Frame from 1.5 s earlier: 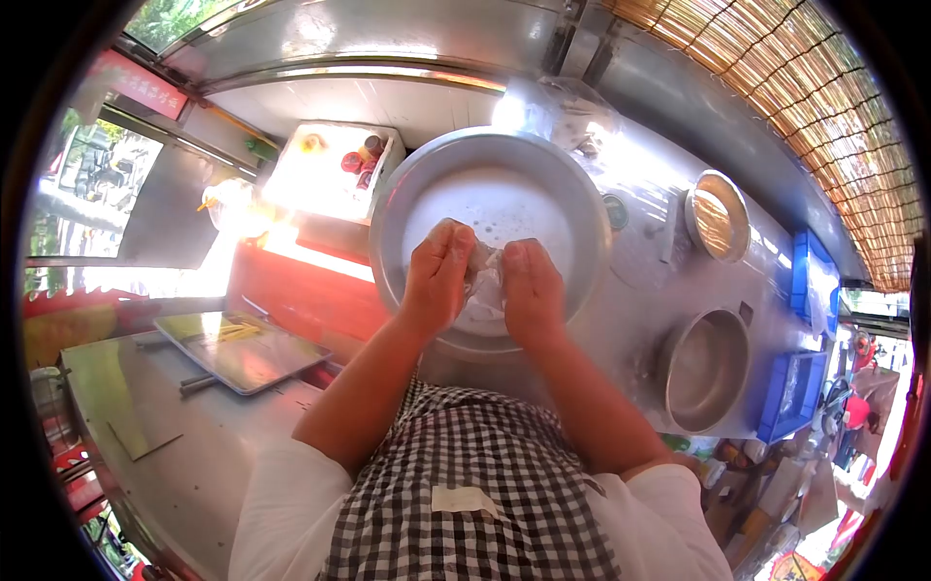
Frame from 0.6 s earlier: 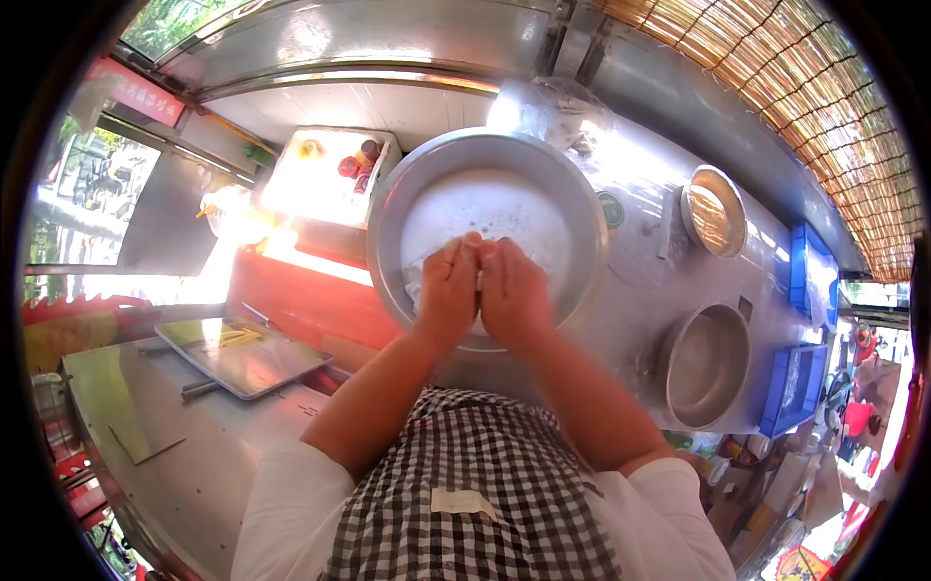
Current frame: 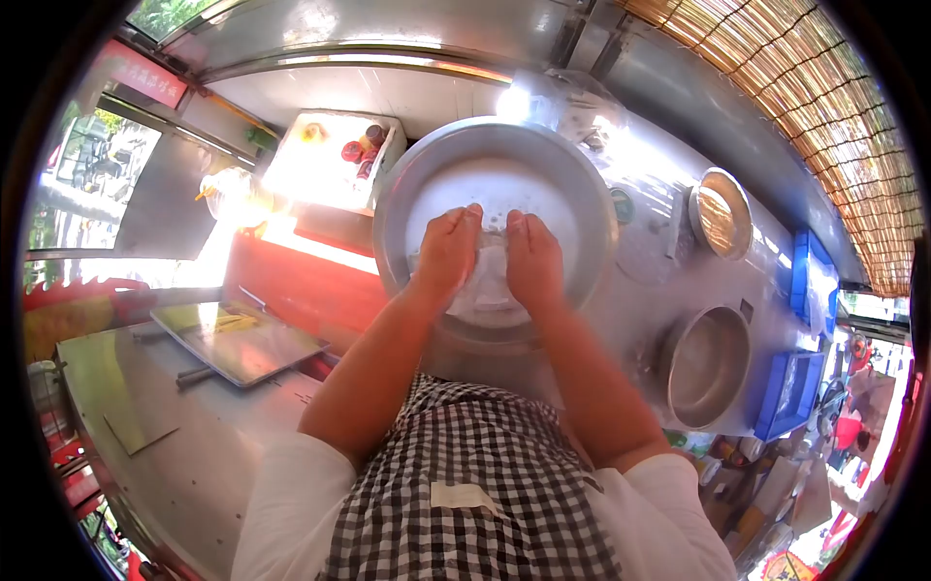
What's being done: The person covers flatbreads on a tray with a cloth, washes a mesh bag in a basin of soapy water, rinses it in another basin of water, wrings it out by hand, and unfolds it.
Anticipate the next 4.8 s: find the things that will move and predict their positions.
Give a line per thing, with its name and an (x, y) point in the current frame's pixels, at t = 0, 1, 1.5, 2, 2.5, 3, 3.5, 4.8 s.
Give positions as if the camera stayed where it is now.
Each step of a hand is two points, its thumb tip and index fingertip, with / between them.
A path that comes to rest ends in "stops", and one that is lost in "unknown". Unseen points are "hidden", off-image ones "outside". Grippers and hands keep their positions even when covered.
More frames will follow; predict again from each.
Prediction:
white mesh bag: (490, 279) (467, 243) (482, 271) (478, 274) (493, 283) (487, 261) (513, 231) (495, 266)
left hand: (477, 210)/(482, 237) (477, 184)/(489, 202) (477, 184)/(494, 205) (476, 184)/(491, 213) (488, 186)/(497, 220) (472, 294)/(460, 254) (475, 228)/(472, 226) (502, 271)/(513, 233)
right hand: (516, 218)/(513, 236) (478, 209)/(484, 211) (491, 200)/(493, 216) (487, 208)/(487, 225) (505, 192)/(507, 213) (504, 285)/(514, 251) (562, 209)/(559, 198) (519, 254)/(510, 227)

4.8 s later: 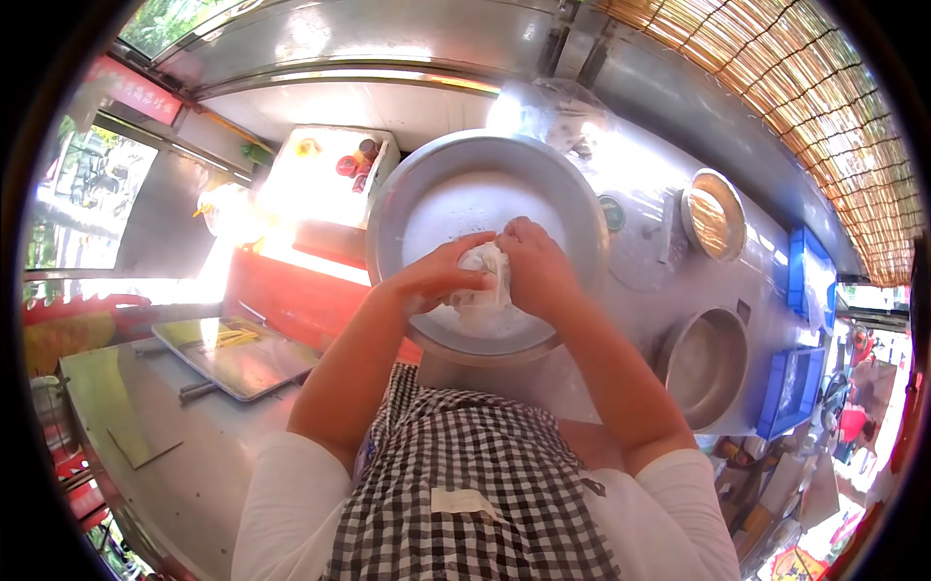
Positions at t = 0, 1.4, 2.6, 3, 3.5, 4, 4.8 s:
white mesh bag: (484, 279) (490, 270) (484, 276) (485, 269) (501, 282) (658, 350) (734, 393)
left hand: (490, 284)/(502, 246) (479, 282)/(481, 256) (467, 280)/(466, 273) (483, 281)/(479, 260) (483, 289)/(502, 254) (646, 378)/(665, 326) (725, 379)/(736, 355)
right hand: (507, 266)/(498, 240) (500, 284)/(503, 276) (492, 287)/(495, 282) (479, 295)/(479, 301) (494, 314)/(504, 270) (653, 376)/(662, 325) (744, 413)/(746, 397)

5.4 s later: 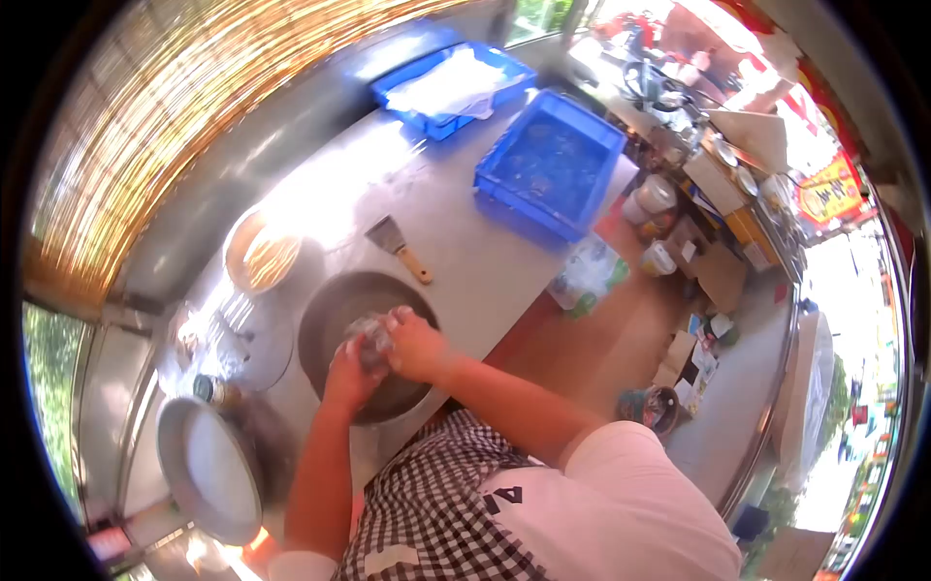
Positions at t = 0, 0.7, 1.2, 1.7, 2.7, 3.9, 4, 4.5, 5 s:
white mesh bag: (372, 340) (360, 342) (351, 337) (345, 347) (359, 351) (358, 369) (360, 375) (361, 354) (340, 343)
left hand: (378, 369)/(361, 335) (358, 367)/(342, 341) (338, 349)/(322, 343) (318, 339)/(325, 335) (327, 340)/(320, 346) (370, 368)/(366, 345) (374, 374)/(373, 351) (366, 371)/(358, 357) (343, 351)/(341, 335)
right hand: (388, 353)/(388, 321) (383, 352)/(374, 328) (371, 355)/(367, 321) (367, 370)/(351, 338) (363, 355)/(361, 315) (378, 352)/(345, 333) (377, 359)/(340, 339) (372, 360)/(369, 349) (351, 349)/(343, 336)

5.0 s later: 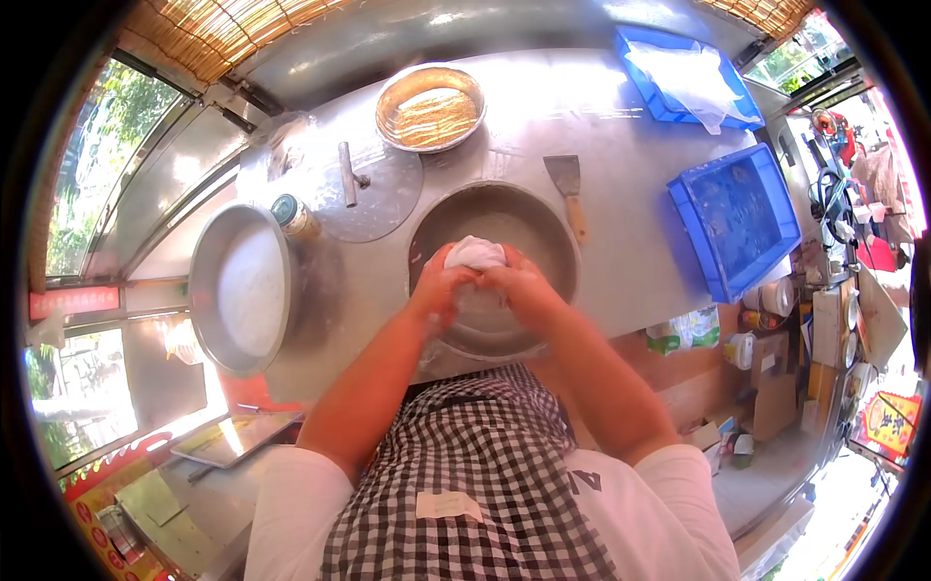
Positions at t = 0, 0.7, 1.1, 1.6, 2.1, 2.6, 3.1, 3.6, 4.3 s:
white mesh bag: (474, 256) (469, 271) (484, 291) (484, 289) (478, 269) (478, 289) (485, 267) stops
left hand: (475, 268)/(479, 247) (491, 298)/(498, 273) (491, 318)/(500, 280) (485, 303)/(490, 287) (477, 285)/(474, 269) (487, 313)/(493, 304) (485, 281)/(480, 265) (475, 290)/(481, 236) (470, 270)/(473, 245)
right hand: (485, 270)/(479, 250) (501, 303)/(475, 257) (502, 298)/(483, 261) (500, 292)/(496, 274) (490, 297)/(485, 291) (499, 295)/(492, 276) (499, 290)/(501, 272) (504, 286)/(492, 246) (493, 285)/(499, 245)

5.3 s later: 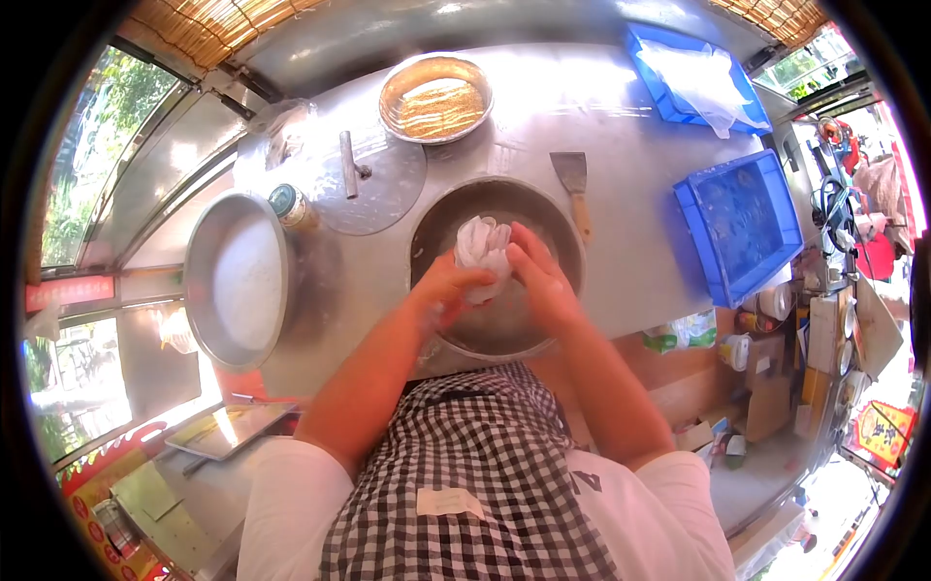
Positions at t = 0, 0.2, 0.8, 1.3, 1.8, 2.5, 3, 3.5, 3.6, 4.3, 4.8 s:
white mesh bag: (483, 254) (484, 267) (490, 280) (491, 277) (499, 280) (485, 291) (486, 271) (484, 270) (483, 266) (422, 264) (304, 307)
left hand: (492, 271)/(498, 248) (482, 289)/(501, 260) (493, 307)/(497, 290) (485, 288)/(482, 276) (483, 294)/(489, 274) (482, 314)/(484, 307) (482, 281)/(476, 275) (476, 283)/(479, 240) (476, 288)/(478, 235) (393, 271)/(405, 244) (253, 295)/(286, 280)
right hand: (508, 255)/(511, 226) (504, 301)/(490, 239) (502, 293)/(499, 267) (496, 294)/(499, 288) (485, 304)/(485, 294) (497, 300)/(495, 280) (490, 296)/(489, 289) (483, 295)/(499, 263) (485, 296)/(503, 263) (457, 269)/(449, 264) (326, 305)/(331, 291)

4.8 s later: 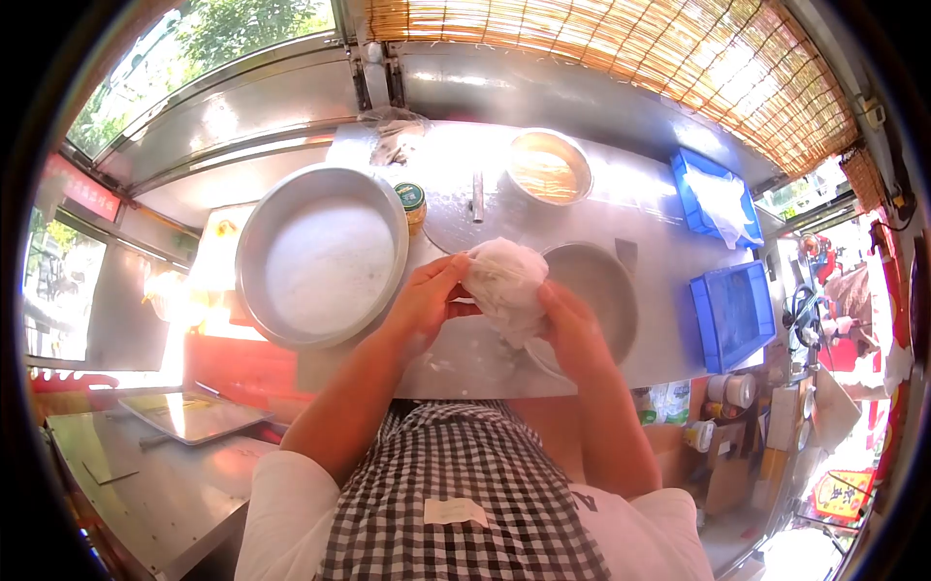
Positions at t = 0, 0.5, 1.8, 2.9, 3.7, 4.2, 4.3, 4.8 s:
white mesh bag: (506, 286) (439, 291) (588, 468) (541, 505) (595, 455) (660, 501) (667, 505) (701, 519)
left hand: (462, 257)/(485, 259) (392, 277)/(416, 265) (528, 418)/(563, 412) (560, 455)/(594, 456) (605, 426)/(638, 411) (648, 440)/(658, 433) (660, 439)/(667, 435) (699, 420)/(703, 414)
right hand: (544, 287)/(524, 282) (468, 302)/(457, 291) (678, 458)/(660, 443) (644, 489)/(626, 459) (640, 480)/(629, 477) (712, 526)/(713, 517) (721, 529)/(723, 519) (746, 549)/(749, 539)

